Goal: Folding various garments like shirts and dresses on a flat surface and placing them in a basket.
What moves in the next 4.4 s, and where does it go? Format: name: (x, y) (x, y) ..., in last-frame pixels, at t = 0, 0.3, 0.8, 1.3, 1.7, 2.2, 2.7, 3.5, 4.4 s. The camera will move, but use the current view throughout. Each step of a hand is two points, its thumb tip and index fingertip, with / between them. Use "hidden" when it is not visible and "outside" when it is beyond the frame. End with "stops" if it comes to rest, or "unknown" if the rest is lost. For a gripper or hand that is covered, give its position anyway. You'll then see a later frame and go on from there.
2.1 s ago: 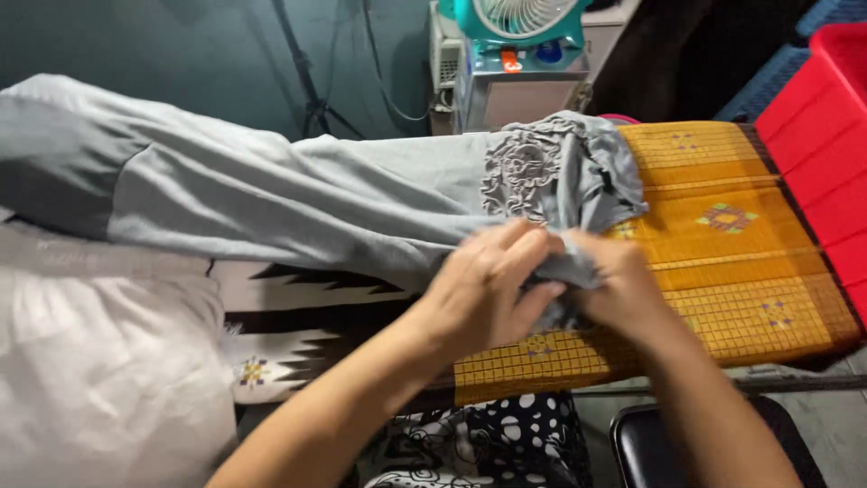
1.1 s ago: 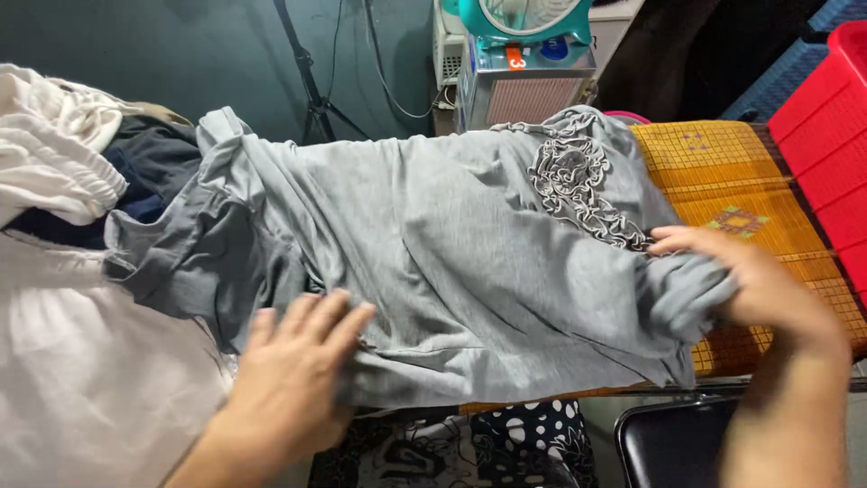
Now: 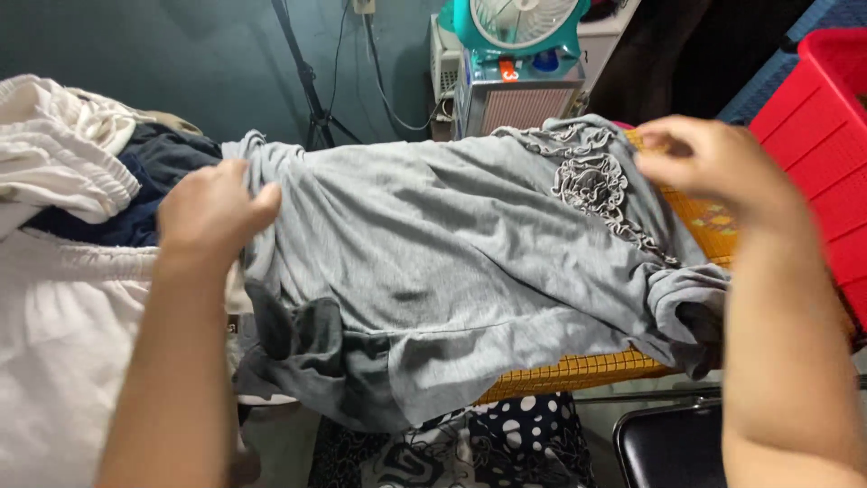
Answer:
grey ruffled dress: (447, 264) (453, 257) (462, 259) (465, 252) (469, 252) (470, 289) (481, 204) (467, 218) (467, 223)
left hand: (275, 191)/(246, 177) (299, 169)/(277, 152) (308, 175)/(283, 159) (284, 191)/(287, 149) (337, 390)/(374, 320) (281, 446)/(320, 429) (256, 188)/(287, 206) (256, 274)/(260, 207) (236, 317)/(223, 249)
right hand: (641, 167)/(641, 140) (583, 151)/(600, 121) (609, 152)/(631, 118) (626, 157)/(645, 97) (666, 321)/(630, 257) (735, 359)/(695, 330) (729, 136)/(690, 150) (740, 242)/(741, 182) (310, 274)/(262, 203)

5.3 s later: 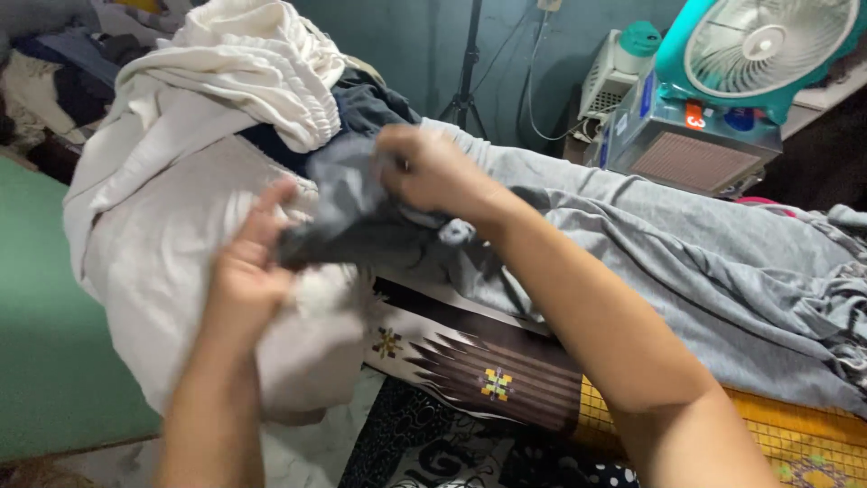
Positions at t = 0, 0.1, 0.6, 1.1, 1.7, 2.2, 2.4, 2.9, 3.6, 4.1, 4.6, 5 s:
grey ruffled dress: (596, 258) (591, 256) (585, 261) (591, 248) (559, 234) (567, 242) (567, 239) (555, 227) (562, 229) (600, 233) (570, 230) (591, 226)
left hand: (278, 261)/(287, 190) (235, 223)/(228, 145) (245, 159)/(270, 141) (205, 182)/(168, 147) (161, 191)/(194, 172) (270, 102)/(285, 82) (283, 107)/(259, 42) (455, 311)/(469, 239) (802, 394)/(842, 390) (856, 441)/(843, 433) (793, 444)/(848, 437) outside
right hand: (383, 170)/(370, 160) (370, 126)/(373, 127) (352, 177)/(347, 164) (401, 191)/(411, 185) (441, 309)/(444, 304) (389, 142)/(392, 142) (402, 148)/(405, 108) (496, 297)/(492, 237) outside outside outside outside

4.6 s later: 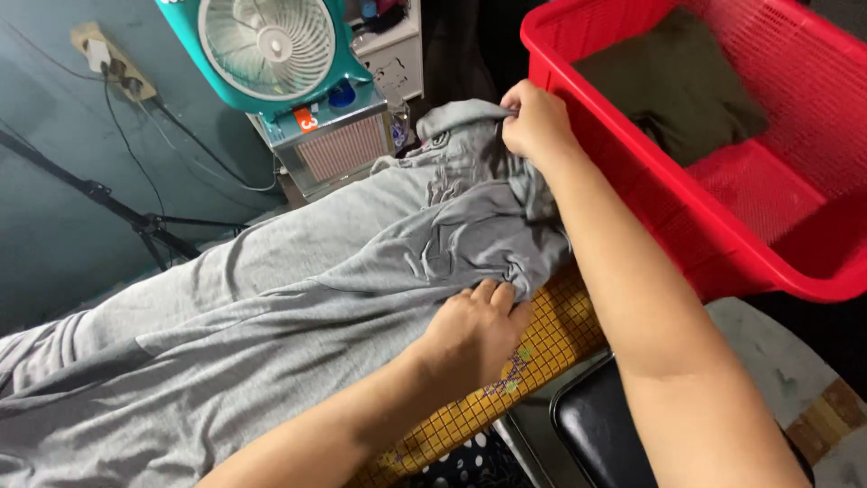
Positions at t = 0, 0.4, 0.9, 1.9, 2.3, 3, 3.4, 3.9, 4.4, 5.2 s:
grey ruffled dress: (237, 325) (237, 316) (231, 316) (226, 316) (234, 328) (225, 341) (222, 346) (234, 350) (255, 342) (264, 336)
left hand: (501, 346)/(521, 311) (510, 242)/(514, 198) (500, 144)/(482, 140) (417, 235)/(431, 207) (449, 339)/(452, 339) (438, 354)/(435, 356) (443, 376)/(434, 381) (455, 379)/(453, 387) outside/(194, 464) (92, 390)/(105, 359)
right hand: (496, 128)/(498, 107) (573, 225)/(586, 191) (590, 246)/(600, 207) (571, 200)/(583, 179) (577, 240)/(596, 242) (624, 221)/(622, 219) (654, 244)/(663, 245) (606, 279)/(580, 251) (421, 372)/(380, 333) (404, 228)/(408, 213)

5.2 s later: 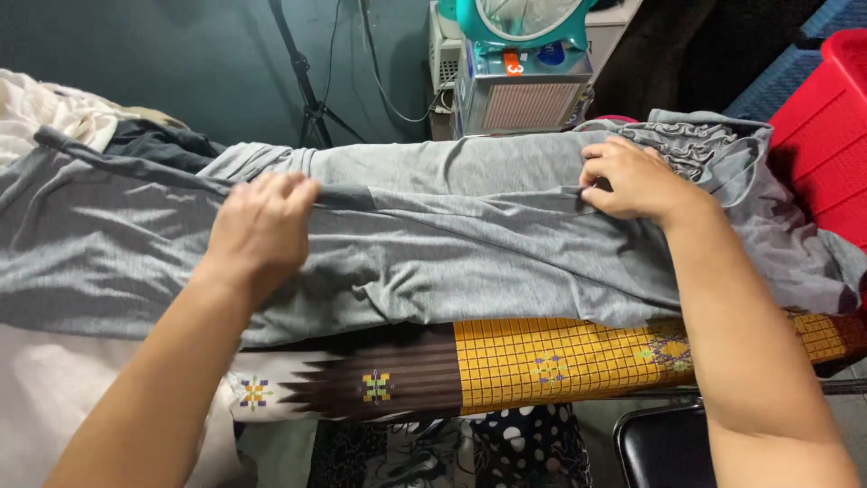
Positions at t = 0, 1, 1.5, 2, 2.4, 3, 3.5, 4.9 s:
grey ruffled dress: (433, 237) (438, 221) (440, 266) (443, 250) (447, 253) (427, 266) (416, 262) (369, 273)
left hand: (300, 218)/(316, 199) (234, 311)/(245, 299) (195, 408)/(192, 390) (344, 221)/(345, 216) (318, 187)/(320, 186) (211, 162)/(216, 156) (154, 186)/(152, 182) outside
right hand: (581, 198)/(587, 186) (641, 293)/(625, 280) (662, 344)/(648, 334) (565, 205)/(572, 198) (571, 190)/(579, 185) (305, 160)/(282, 120) (200, 131)/(197, 131) (109, 137)/(126, 118)

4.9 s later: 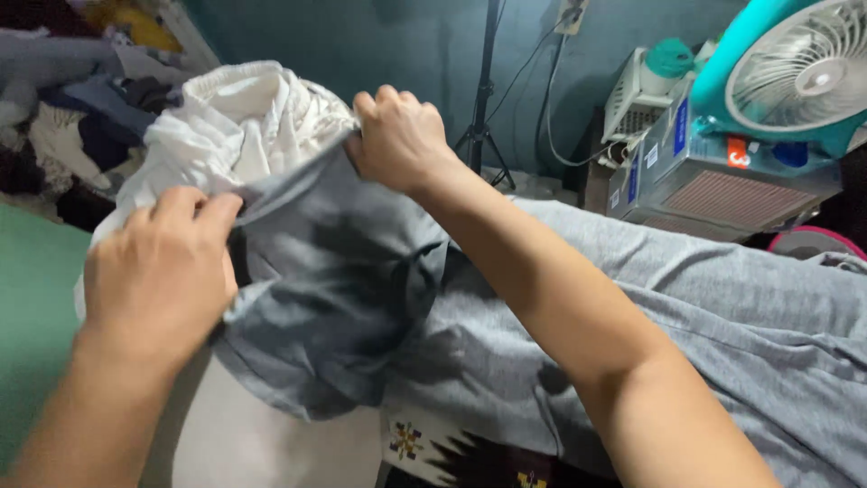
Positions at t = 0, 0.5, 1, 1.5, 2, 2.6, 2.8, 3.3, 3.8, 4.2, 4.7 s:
grey ruffled dress: (542, 339) (556, 349) (570, 345) (565, 332) (575, 333) (574, 335) (568, 329) (575, 324) (573, 335) (579, 325) (611, 342)
left hand: (216, 240)/(236, 212) (261, 327)/(284, 290) (353, 253)/(335, 169) (399, 140)/(383, 136) (406, 108)/(413, 101) (363, 123)/(381, 112) (440, 162)/(461, 93) (404, 126)/(428, 111) (411, 205)/(434, 182) (442, 208)/(462, 192) (413, 198)/(431, 189)
right hand: (350, 134)/(365, 119) (392, 283)/(387, 278) (383, 210)/(384, 187) (477, 175)/(474, 165) (457, 167)/(427, 152) (524, 133)/(534, 117) (480, 142)/(475, 113) (568, 153)/(552, 138) (521, 232)/(492, 189) (604, 222)/(586, 211) (704, 252)/(667, 222)

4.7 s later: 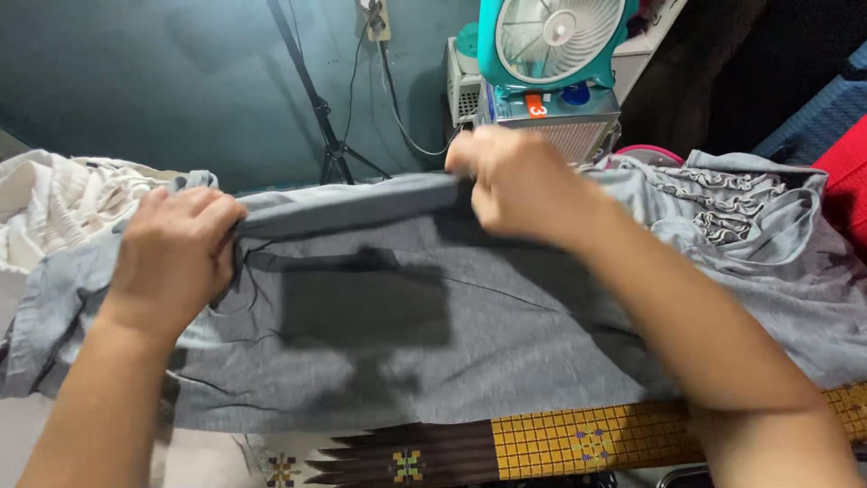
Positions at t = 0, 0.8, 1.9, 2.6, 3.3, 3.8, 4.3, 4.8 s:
grey ruffled dress: (447, 305) (465, 309) (424, 300) (471, 292) stops
left hand: (224, 240)/(239, 225) (441, 235)/(447, 229) (538, 277)/(529, 267) (646, 287)/(694, 269) (673, 278)/(681, 280) (714, 230)/(729, 218) (732, 238)/(747, 231) (696, 291)/(706, 282)
right hand: (488, 203)/(452, 188) (620, 172)/(613, 160) (778, 185)/(773, 167) (834, 287)/(808, 258) (814, 213)/(813, 194) (679, 277)/(681, 267) (694, 211)/(715, 219) (807, 267)/(838, 261)

